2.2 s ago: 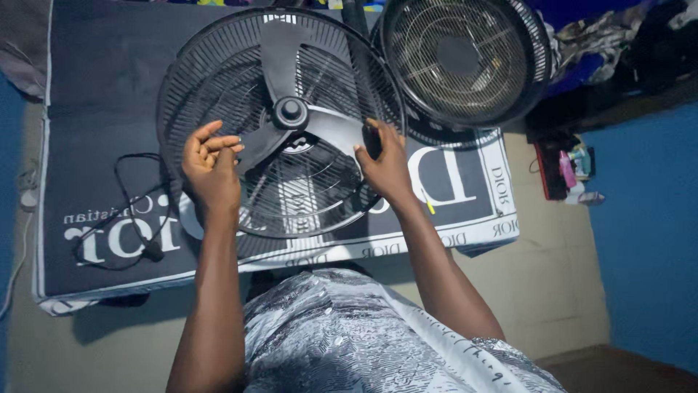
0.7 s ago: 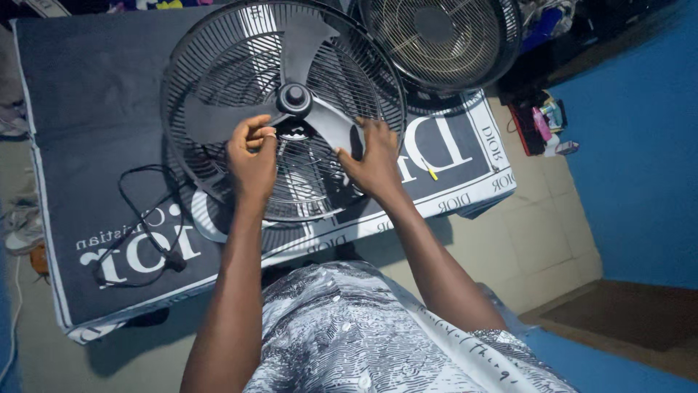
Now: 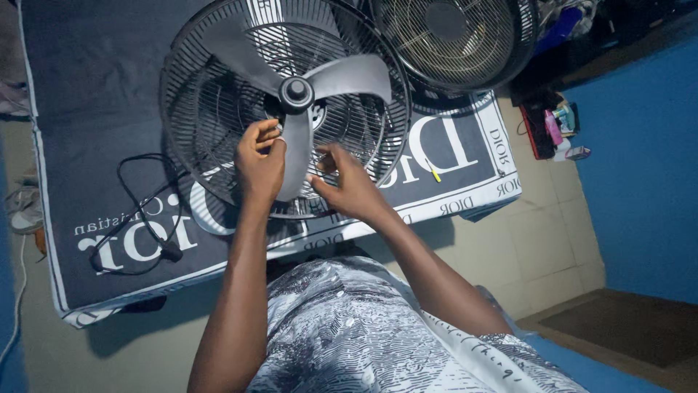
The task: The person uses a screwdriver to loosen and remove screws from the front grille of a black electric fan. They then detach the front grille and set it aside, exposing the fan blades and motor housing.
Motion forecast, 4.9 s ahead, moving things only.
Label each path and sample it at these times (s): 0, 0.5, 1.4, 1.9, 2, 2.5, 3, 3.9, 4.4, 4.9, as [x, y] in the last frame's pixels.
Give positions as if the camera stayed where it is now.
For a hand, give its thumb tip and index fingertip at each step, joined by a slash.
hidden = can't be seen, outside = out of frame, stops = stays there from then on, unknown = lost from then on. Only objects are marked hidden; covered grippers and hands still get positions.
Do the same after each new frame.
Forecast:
grey three-blade fan propeller: [296, 95] [299, 91] [285, 84] [265, 89] [263, 90] [261, 83] [260, 77] stops
round black blade cap nut: [296, 90] [296, 90] [296, 90] [296, 90] [296, 90] [269, 70] [259, 61] [253, 62] [258, 61] [260, 63]
left hand: [280, 138]/[276, 122] [283, 145]/[258, 116] [258, 136]/[230, 97] [270, 115]/[247, 82] [269, 114]/[248, 81] [266, 97]/[247, 71] [272, 75]/[248, 63] [268, 63]/[252, 74] [271, 58]/[255, 75] [277, 66]/[258, 78]
right hand: [310, 179]/[321, 149] [349, 138]/[365, 116] [340, 138]/[359, 116] [310, 145]/[331, 92] [308, 143]/[327, 93] [304, 143]/[323, 96] [301, 139]/[319, 93] [306, 136]/[323, 86] [307, 139]/[324, 87] [312, 142]/[327, 89]

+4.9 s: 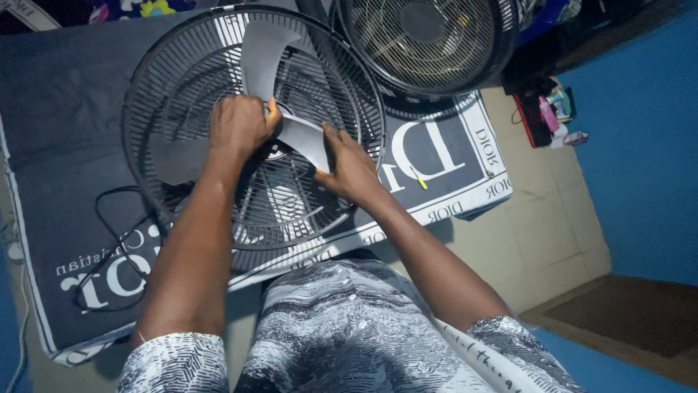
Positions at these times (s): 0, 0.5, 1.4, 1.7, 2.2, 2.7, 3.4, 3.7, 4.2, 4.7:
grey three-blade fan propeller: [262, 115] [266, 114] [258, 118] [254, 117] [262, 116] [273, 114] [260, 121] [259, 124] [274, 129] [270, 132]
round black blade cap nut: [262, 110] [266, 109] [259, 114] [254, 114] [258, 112] [270, 109] [261, 118] [257, 120] [271, 126] [271, 126]
left hand: [276, 102]/[256, 114] [281, 104]/[257, 111] [275, 107]/[253, 116] [271, 117]/[246, 118] [266, 122]/[244, 126] [282, 102]/[255, 111] [269, 124]/[256, 103] [261, 130]/[240, 112] [248, 186]/[239, 179] [295, 200]/[251, 179]
right hand: [317, 175]/[328, 121] [318, 176]/[330, 123] [321, 174]/[322, 117] [317, 174]/[318, 118] [313, 172]/[325, 119] [314, 178]/[334, 143] [307, 179]/[322, 125] [309, 178]/[322, 130] [310, 191]/[331, 157] [299, 202]/[301, 174]

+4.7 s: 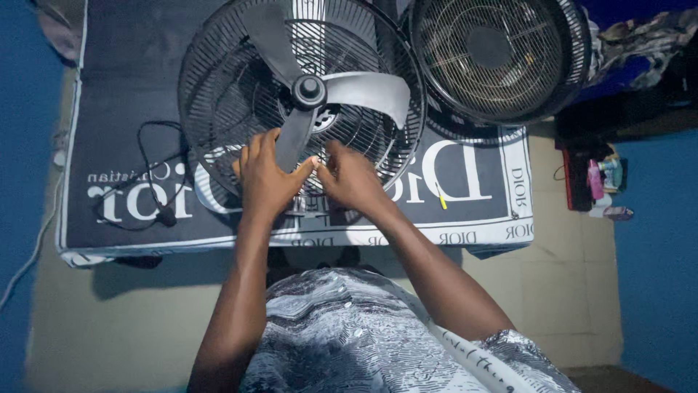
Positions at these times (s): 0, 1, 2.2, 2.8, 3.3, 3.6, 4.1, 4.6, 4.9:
grey three-blade fan propeller: [309, 92] [292, 100] [312, 100] [300, 105] [298, 105] [299, 105] [303, 102] [305, 100] [307, 97]
round black blade cap nut: [309, 87] [287, 94] [302, 98] [302, 98] [292, 101] [292, 100] [301, 97] [304, 97] [306, 93]
left hand: [313, 163]/[278, 132] [267, 159]/[255, 119] [269, 152]/[246, 111] [309, 176]/[277, 144] [301, 173]/[274, 140] [302, 173]/[274, 138] [305, 172]/[278, 138] stops
right hand: [316, 167]/[326, 142] [287, 101]/[304, 88] [336, 104]/[358, 88] [322, 122]/[333, 111] [294, 109]/[312, 96] [296, 108]/[305, 87] [299, 108]/[313, 90] [303, 109]/[312, 88] [302, 105]/[322, 84]

